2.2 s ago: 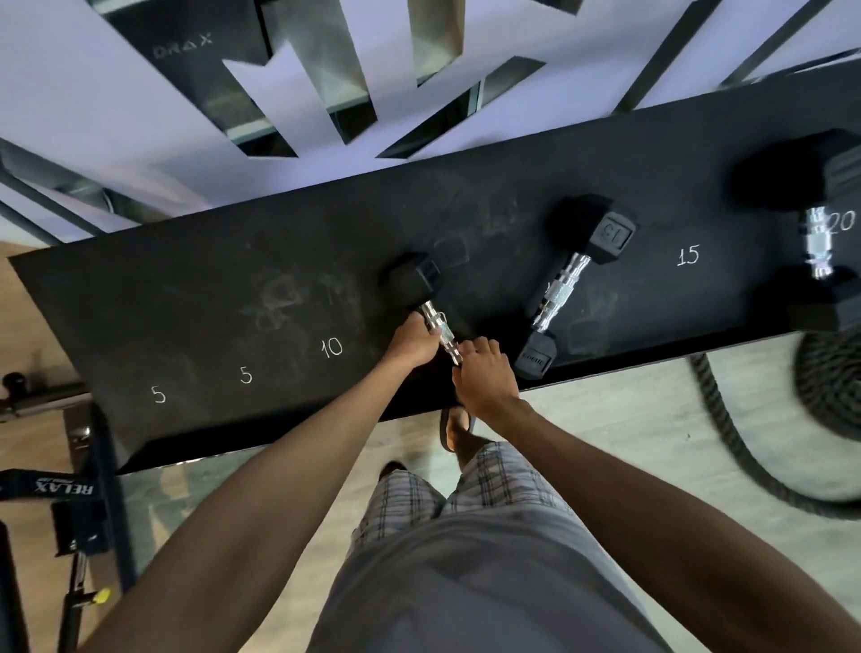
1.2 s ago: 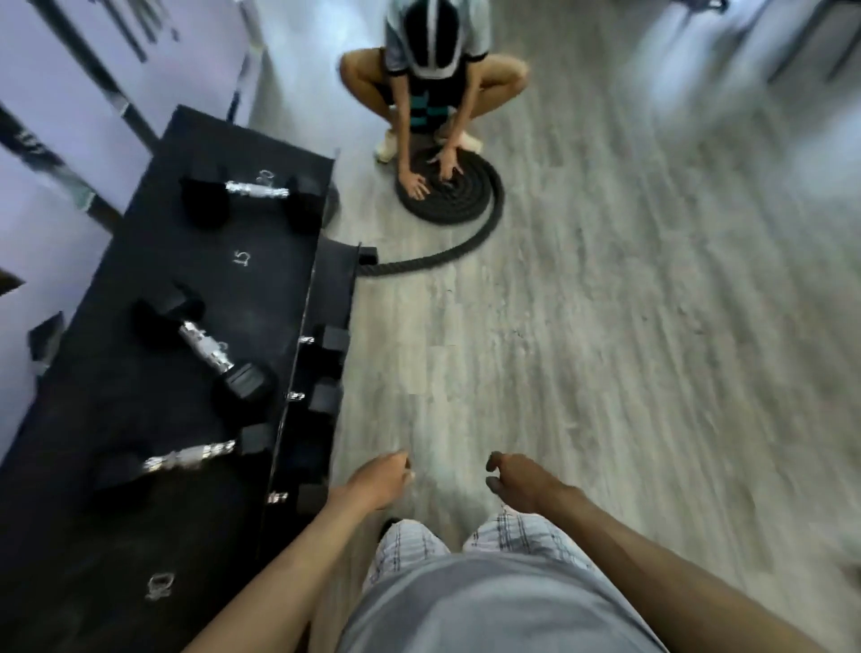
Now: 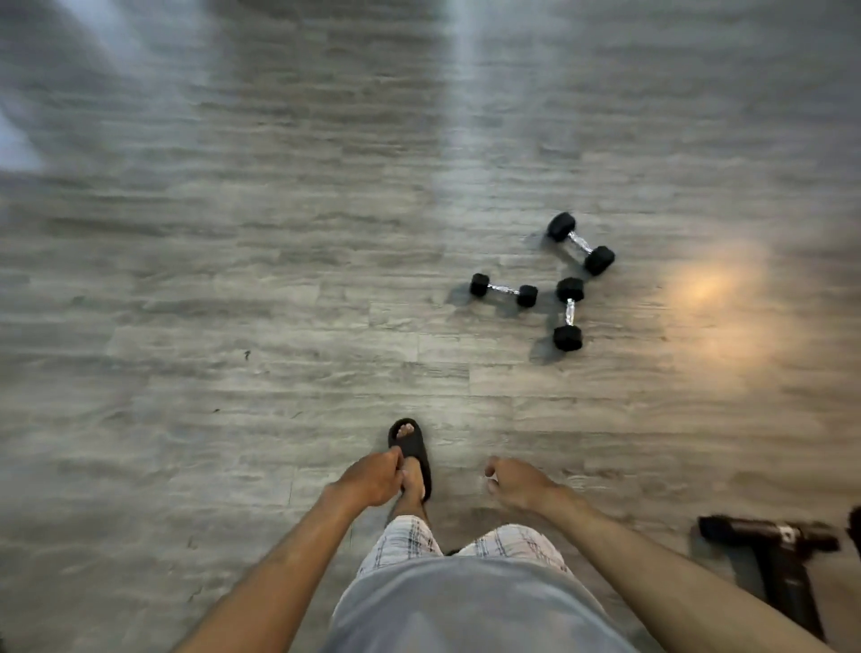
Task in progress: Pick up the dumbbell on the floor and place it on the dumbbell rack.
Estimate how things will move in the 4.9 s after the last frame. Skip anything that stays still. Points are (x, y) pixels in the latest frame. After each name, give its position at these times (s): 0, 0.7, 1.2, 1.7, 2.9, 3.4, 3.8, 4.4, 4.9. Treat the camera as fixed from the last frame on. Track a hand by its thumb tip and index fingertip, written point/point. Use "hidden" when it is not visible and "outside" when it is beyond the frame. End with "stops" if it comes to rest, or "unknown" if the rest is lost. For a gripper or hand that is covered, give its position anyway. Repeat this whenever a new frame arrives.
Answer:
small black hex dumbbell: (503, 289) (503, 289) (503, 289) (503, 289) (500, 272) (536, 212) (572, 197) (577, 261) (517, 395)
left hand: (405, 462)/(399, 457) (461, 281)/(454, 285) (505, 227)/(499, 232) (510, 250)/(507, 254) (506, 279)/(499, 279) (539, 223)/(534, 226) (569, 210)/(564, 216) (558, 269)/(562, 274) (499, 386)/(506, 395)
right hand: (490, 477)/(489, 473) (499, 305)/(496, 310) (532, 248)/(532, 255) (523, 263)/(520, 267) (527, 269)/(531, 283) (578, 208)/(579, 233) (623, 195)/(617, 233) (599, 291)/(573, 317) (489, 439)/(467, 436)

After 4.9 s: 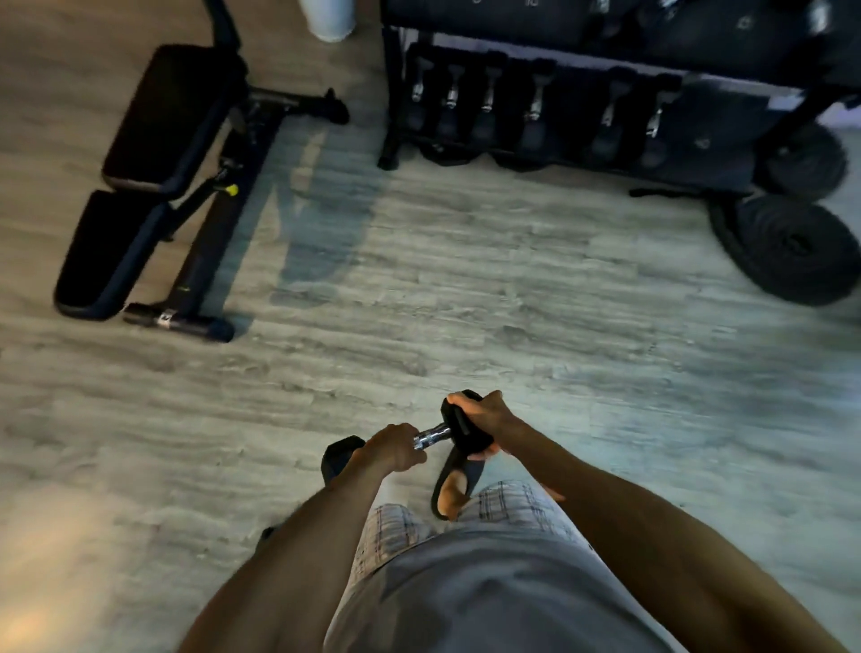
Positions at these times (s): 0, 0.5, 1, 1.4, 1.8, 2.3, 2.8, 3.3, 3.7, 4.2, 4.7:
small black hex dumbbell: (408, 443) (463, 331) (464, 200) (460, 129) (473, 60) (488, 6) outside outside outside outside outside
left hand: (426, 455)/(415, 447) (472, 343)/(463, 340) (467, 215)/(462, 217) (460, 145)/(458, 146) (468, 75)/(468, 77) (484, 16)/(484, 19) outside outside outside outside outside
right hand: (453, 396)/(468, 407) (510, 291)/(530, 316) (509, 173)/(522, 204) (503, 115)/(503, 141) (487, 67)/(494, 75) (500, 17)/(504, 28) outside outside outside outside/(534, 2) outside/(533, 8)

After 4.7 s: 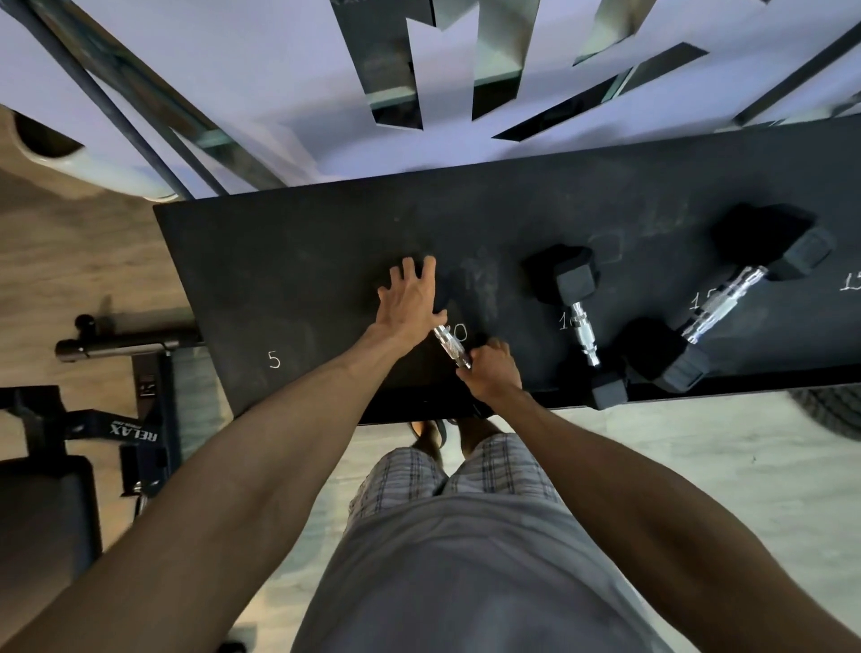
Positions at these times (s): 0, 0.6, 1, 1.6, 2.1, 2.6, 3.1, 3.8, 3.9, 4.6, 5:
left hand: (442, 316)/(425, 265) (420, 364)/(438, 321) (497, 497)/(501, 481) outside outside outside outside outside outside outside outside
right hand: (461, 366)/(472, 363) (487, 403)/(490, 391) (512, 549)/(517, 535) outside outside outside outside outside outside outside outside

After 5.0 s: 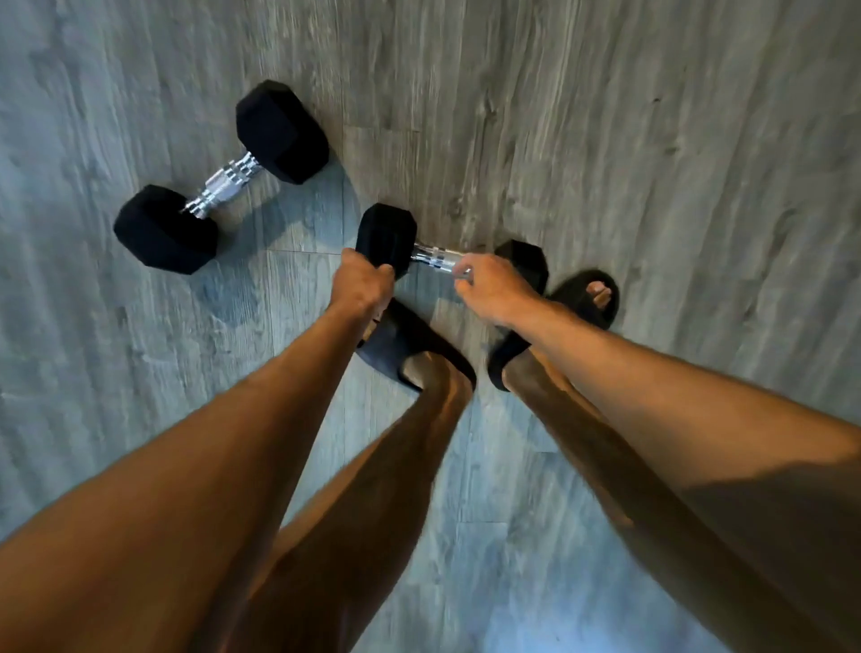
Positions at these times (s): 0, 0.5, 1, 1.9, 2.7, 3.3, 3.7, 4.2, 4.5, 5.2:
medium black hex dumbbell: (451, 261) (452, 260) (483, 274) outside hidden outside outside outside outside outside
left hand: (383, 268)/(368, 265) (416, 259)/(367, 231) (449, 276)/(392, 236) unknown
right hand: (461, 281)/(457, 274) (441, 276)/(453, 271) (480, 293)/(494, 291) outside outside outside outside outside outside outside

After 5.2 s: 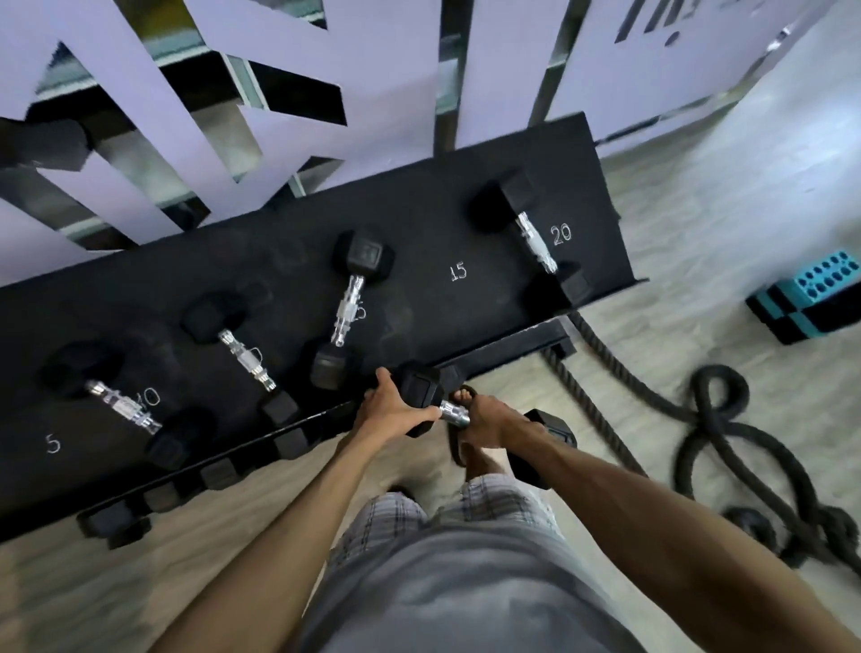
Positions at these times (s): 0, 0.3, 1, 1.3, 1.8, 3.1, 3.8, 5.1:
medium black hex dumbbell: (476, 421) (481, 312) (454, 256) (448, 258) (449, 264) (439, 402) hidden hidden
left hand: (442, 406)/(393, 378) (443, 334)/(382, 322) (429, 298)/(377, 296) (425, 303)/(378, 299) (425, 312)/(379, 307) outside outside outside
right hand: (463, 430)/(470, 419) (461, 359)/(472, 350) (451, 317)/(453, 309) (452, 318)/(454, 311) (452, 319)/(454, 316) (391, 634)/(399, 621) outside outside

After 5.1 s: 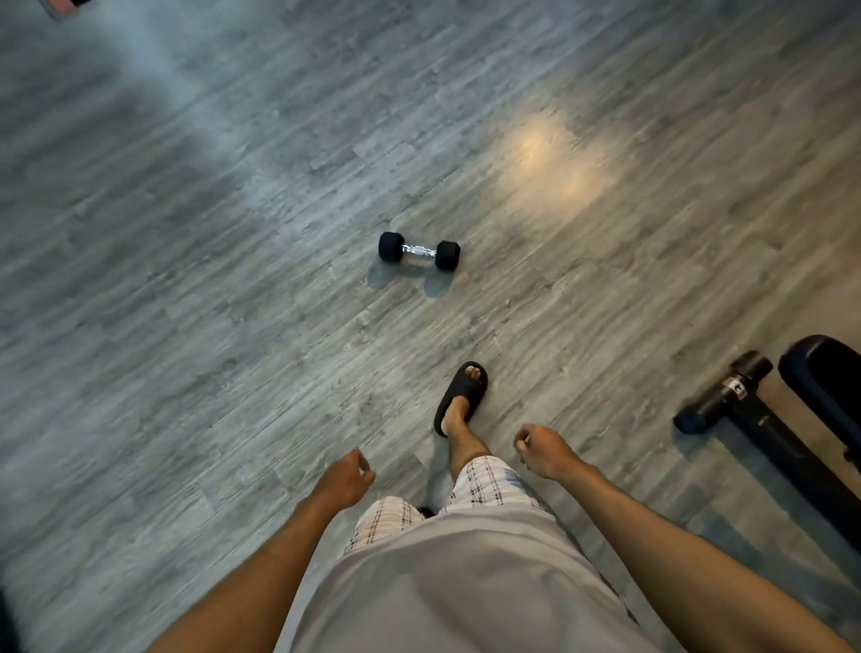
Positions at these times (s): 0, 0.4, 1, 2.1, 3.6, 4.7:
large black hex dumbbell: (418, 250) (418, 250) (418, 250) (415, 246) (364, 177) (267, 516)
left hand: (375, 469)/(367, 470) (412, 317)/(403, 322) (415, 221)/(411, 230) (410, 239)/(411, 247) (345, 185)/(343, 182) (262, 560)/(258, 559)
right hand: (524, 442)/(521, 450) (520, 315)/(518, 326) (473, 206)/(481, 216) (427, 246)/(424, 246) (384, 185)/(381, 174) (282, 495)/(269, 502)

